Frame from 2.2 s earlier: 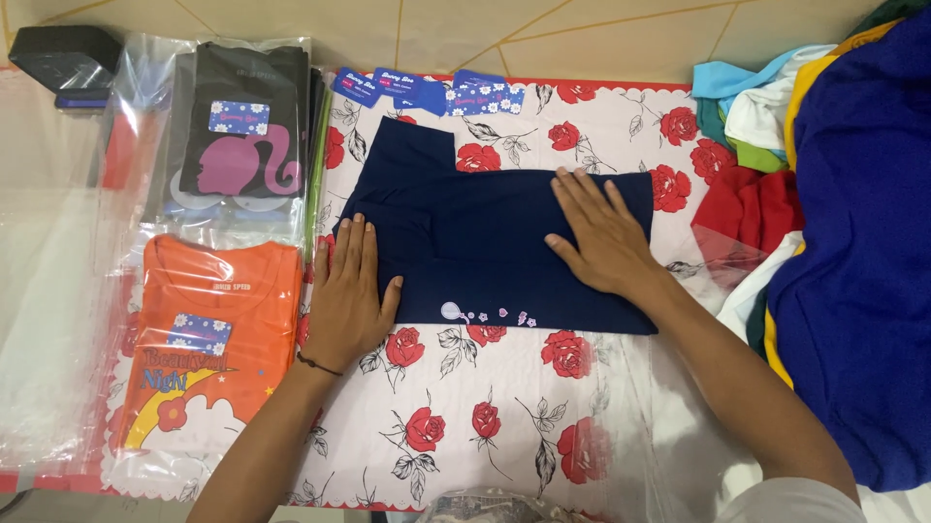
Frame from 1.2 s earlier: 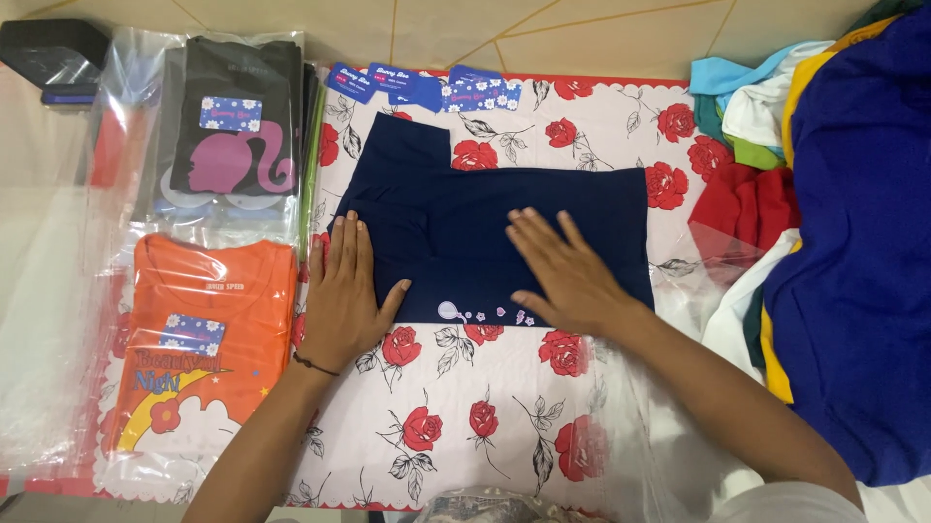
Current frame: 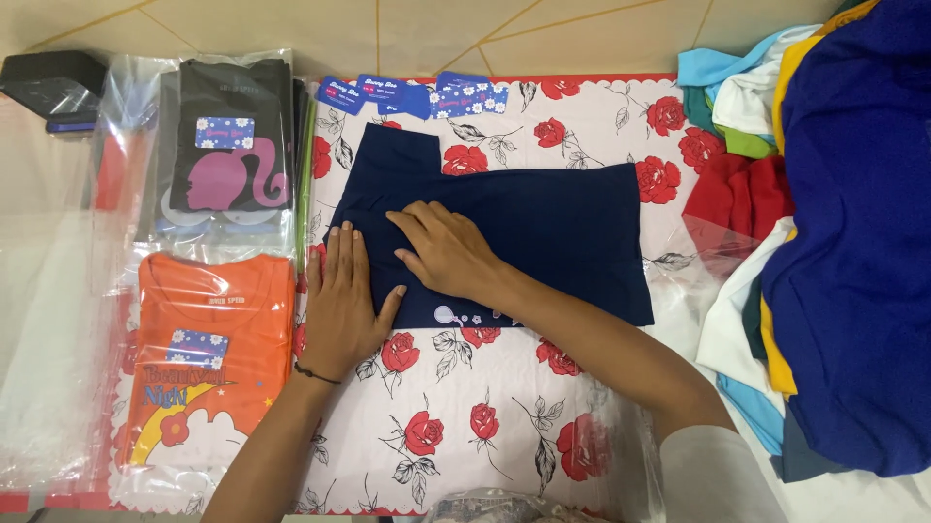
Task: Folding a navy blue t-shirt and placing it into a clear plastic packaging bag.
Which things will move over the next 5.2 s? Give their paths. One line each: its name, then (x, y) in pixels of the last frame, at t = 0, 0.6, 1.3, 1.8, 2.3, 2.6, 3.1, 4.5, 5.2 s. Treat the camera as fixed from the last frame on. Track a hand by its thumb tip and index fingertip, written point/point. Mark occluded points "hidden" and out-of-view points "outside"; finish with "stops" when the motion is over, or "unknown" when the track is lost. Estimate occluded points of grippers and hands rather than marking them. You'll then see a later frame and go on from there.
left hand: (403, 286)/(360, 233) (364, 249)/(356, 203) (353, 242)/(356, 234) (352, 328)/(357, 323) (356, 339)/(356, 333) (372, 319)/(376, 307) (385, 317)/(394, 278) (406, 203)/(414, 177) (408, 162)/(413, 125)
right hand: (397, 253)/(392, 218) (408, 237)/(410, 216) (405, 253)/(402, 241) (416, 308)/(417, 309) (418, 328)/(416, 322) (414, 331)/(405, 313) (427, 330)/(410, 300) (604, 184)/(598, 160) (614, 179)/(615, 161)

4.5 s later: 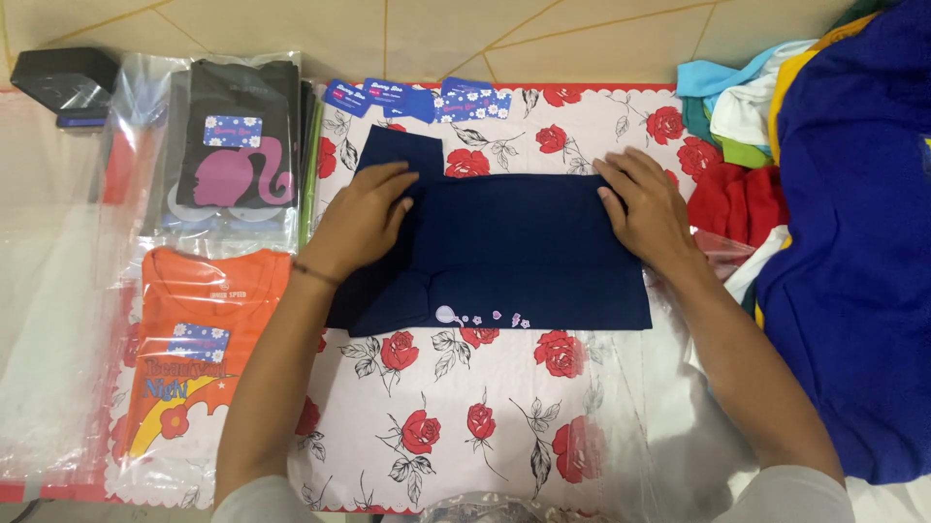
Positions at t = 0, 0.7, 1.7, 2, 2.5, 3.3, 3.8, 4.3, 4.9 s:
navy blue t-shirt: (483, 247) (488, 248) (485, 266) (485, 273) stops
left hand: (407, 203)/(415, 178) (410, 163)/(416, 128) (372, 217)/(380, 200) (375, 275)/(382, 266) (372, 302)/(382, 293) (406, 276)/(406, 234) (409, 276)/(400, 228) (410, 279)/(384, 221) (413, 283)/(354, 218)
right hand: (602, 190)/(596, 166) (612, 185)/(613, 168) (628, 226)/(624, 218) (627, 250)/(621, 243) (622, 259)/(618, 252) (605, 243)/(612, 235) (421, 296)/(413, 235) (535, 291)/(550, 222) (477, 288)/(485, 221)

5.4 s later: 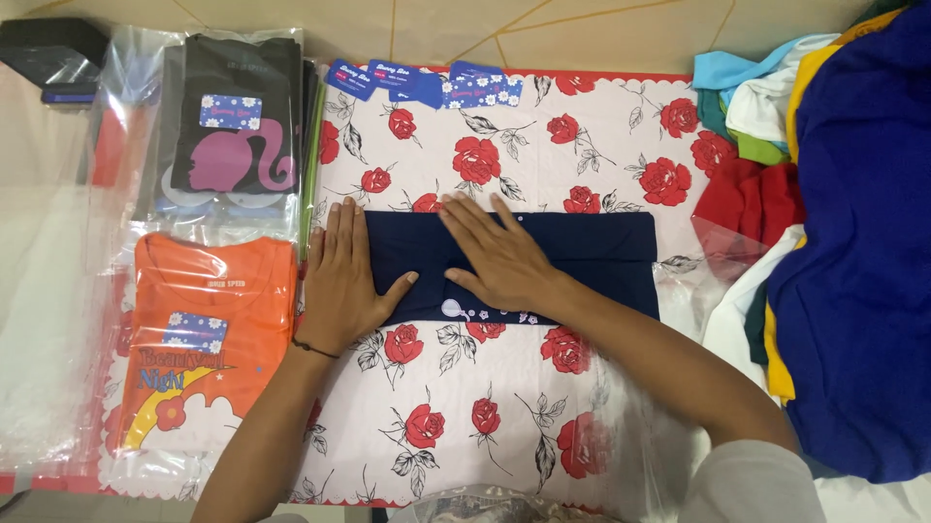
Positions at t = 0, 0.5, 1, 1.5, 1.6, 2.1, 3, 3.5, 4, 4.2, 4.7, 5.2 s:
left hand: (418, 276)/(360, 208) (419, 275)/(361, 208) (399, 260)/(362, 209) (398, 262)/(384, 229) (407, 278)/(394, 242) (412, 280)/(400, 230) (366, 256)/(378, 242) (362, 231)/(359, 228) (361, 228)/(353, 233) (357, 229)/(350, 233) (339, 224)/(331, 212) (361, 232)/(349, 235)
right hand: (445, 271)/(437, 210) (572, 259)/(595, 196) (480, 278)/(465, 237) (428, 267)/(425, 261) (432, 253)/(429, 246) (438, 247)/(432, 237) (441, 247)/(442, 242) (437, 229)/(442, 232) (434, 223)/(448, 232) (435, 222)/(449, 228) (439, 223)/(450, 225) (438, 224)/(444, 209)

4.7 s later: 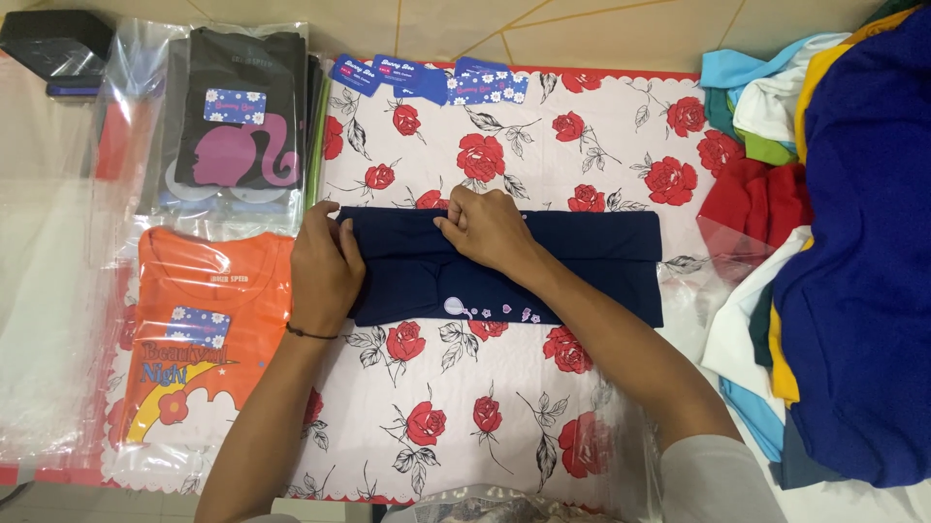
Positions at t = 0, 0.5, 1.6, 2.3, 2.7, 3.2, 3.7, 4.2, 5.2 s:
left hand: (345, 220)/(337, 208) (366, 229)/(354, 232) (416, 251)/(418, 213) (438, 266)/(425, 211) (439, 265)/(426, 211) (438, 266)/(425, 211) (439, 268)/(425, 212) (439, 267)/(426, 213) (637, 242)/(664, 246)
right hand: (444, 221)/(456, 223) (443, 222)/(449, 207) (427, 260)/(426, 217) (560, 276)/(579, 209) (599, 265)/(630, 207) (525, 286)/(549, 210) (533, 289)/(550, 221) (607, 260)/(630, 201) (660, 301)/(669, 300)

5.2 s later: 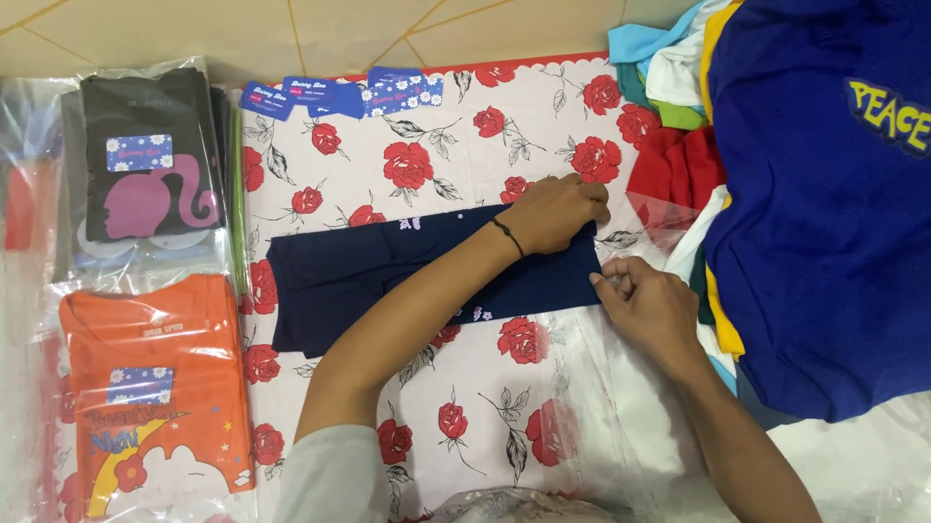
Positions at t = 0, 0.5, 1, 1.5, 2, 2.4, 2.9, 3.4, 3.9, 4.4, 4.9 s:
navy blue t-shirt: (436, 273) (437, 272) (436, 273) (413, 275) (370, 280) (352, 284) stops
left hand: (571, 224)/(596, 224) (568, 213)/(574, 222) (561, 222)/(573, 224) (514, 225)/(528, 222) (371, 247)/(389, 243) (289, 257)/(309, 256) (255, 265)/(278, 263) (293, 271)/(278, 259) (372, 306)/(363, 253) (359, 302)/(327, 244) (364, 310)/(325, 245)
right hand: (599, 279)/(609, 276) (594, 280)/(605, 272) (592, 278)/(597, 270) (542, 287)/(546, 285) (418, 310)/(425, 299) (334, 315)/(341, 304) (296, 325)/(295, 312) (386, 290)/(372, 275) (416, 346)/(388, 309) (418, 344)/(401, 308) (433, 344)/(414, 328)

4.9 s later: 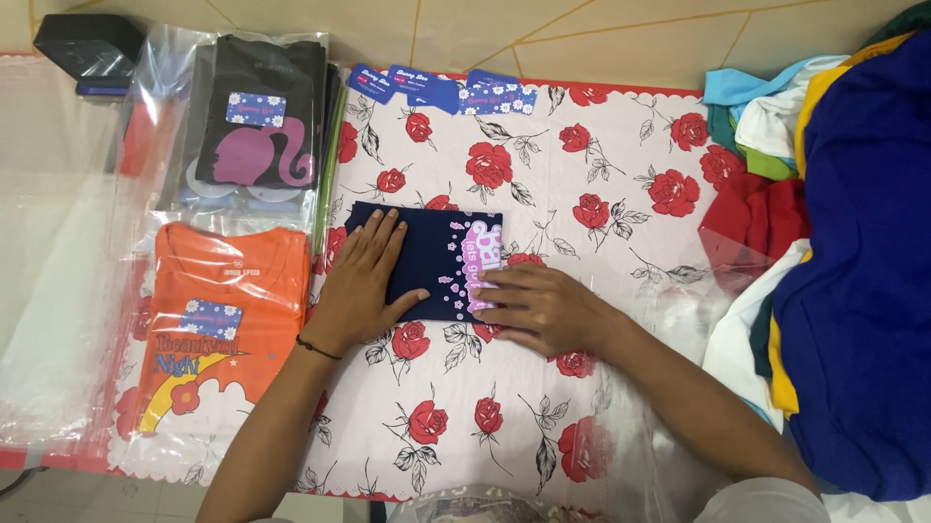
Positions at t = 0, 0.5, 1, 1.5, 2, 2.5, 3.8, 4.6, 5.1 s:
navy blue t-shirt: (422, 264) (422, 265) (446, 256) (460, 268) (477, 224) (478, 223) (490, 235) stops
left hand: (429, 293)/(406, 225) (439, 322)/(415, 233) (407, 303)/(424, 272) (400, 233)/(391, 219) (442, 161)/(425, 145) (531, 309)/(536, 285) (490, 290)/(484, 257) (488, 292)/(484, 252) (488, 289)/(480, 248)
right hand: (492, 337)/(476, 318) (493, 310)/(482, 308) (520, 272)/(510, 266) (567, 218)/(557, 210) (566, 211)/(568, 209) (555, 217)/(552, 197) (544, 235)/(540, 221) (534, 239)/(535, 233) (536, 245)/(535, 233)

